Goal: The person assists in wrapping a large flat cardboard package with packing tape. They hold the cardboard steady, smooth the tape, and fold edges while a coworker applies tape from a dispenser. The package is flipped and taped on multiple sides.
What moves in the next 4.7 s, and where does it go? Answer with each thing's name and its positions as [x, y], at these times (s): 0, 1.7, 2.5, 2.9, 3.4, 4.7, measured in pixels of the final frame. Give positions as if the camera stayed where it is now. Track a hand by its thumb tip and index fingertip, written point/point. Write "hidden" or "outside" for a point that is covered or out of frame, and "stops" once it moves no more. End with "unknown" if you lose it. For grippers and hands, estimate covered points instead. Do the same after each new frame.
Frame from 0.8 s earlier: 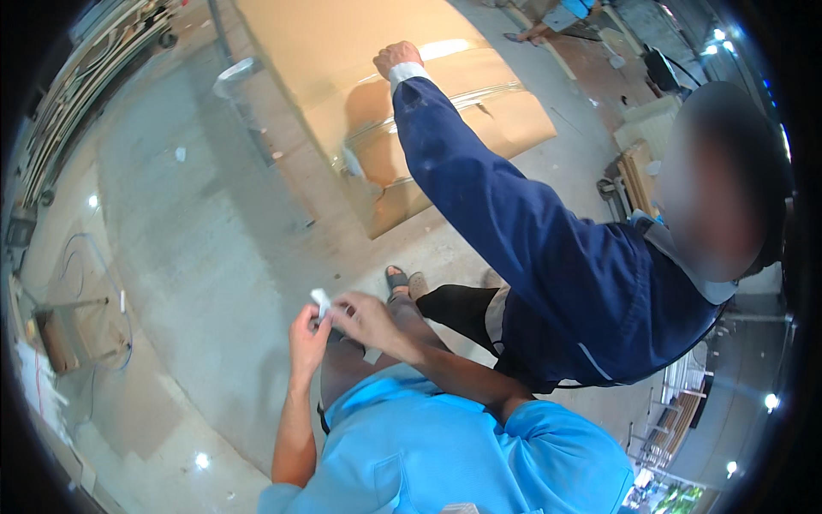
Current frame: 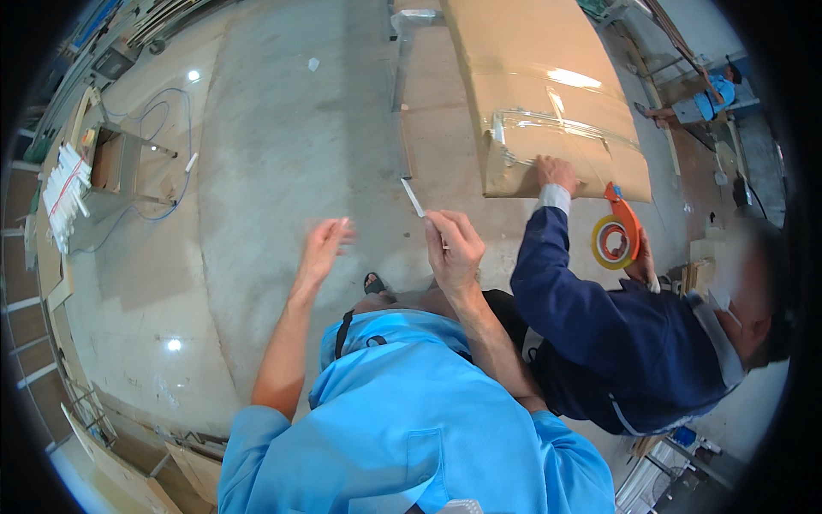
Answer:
small white paper label: [412, 198] [413, 259] [374, 207] [347, 181] [370, 189] [254, 29]
left hand: [345, 227]/[345, 223] [379, 187]/[380, 184] [360, 199]/[361, 198] [340, 169]/[343, 166] [360, 172]/[361, 171] [240, 30]/[238, 31]
right hand: [427, 223]/[429, 218] [433, 255]/[433, 250] [392, 205]/[393, 201] [366, 186]/[370, 180] [384, 196]/[395, 185] outside

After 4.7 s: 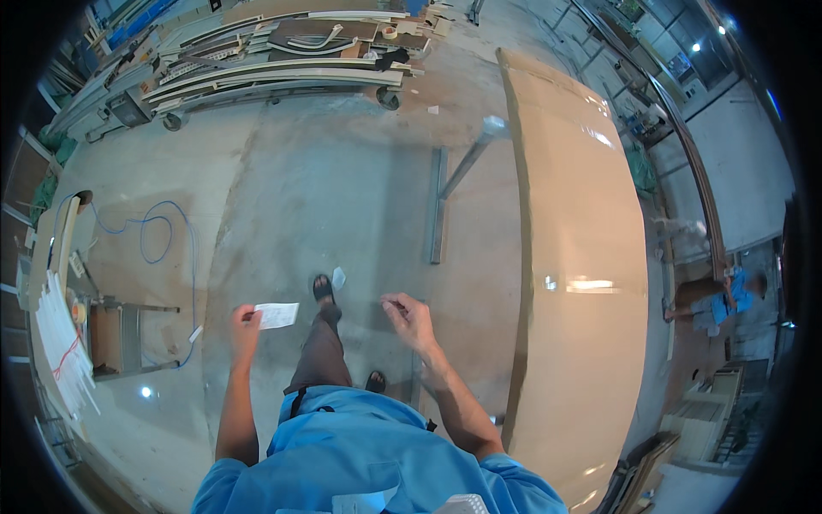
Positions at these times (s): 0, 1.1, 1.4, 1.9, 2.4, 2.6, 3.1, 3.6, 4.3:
small white paper label: [276, 315] [399, 53] [459, 48] [583, 113] [584, 115] [590, 121] [589, 148] stops
left hand: [257, 313]/[254, 311] [395, 46]/[393, 48] [463, 44]/[462, 45] [582, 107]/[581, 109] [586, 111]/[585, 114] [589, 118]/[588, 121] [591, 145]/[590, 147] [585, 149]/[585, 152] [589, 148]/[584, 153]
right hand: [389, 309]/[388, 302] [483, 85]/[474, 97] [489, 97]/[474, 101] [480, 86]/[476, 95] [480, 86]/[469, 91] [478, 83]/[466, 87] [470, 82]/[460, 85] [474, 81]/[466, 84] [479, 80]/[469, 83]

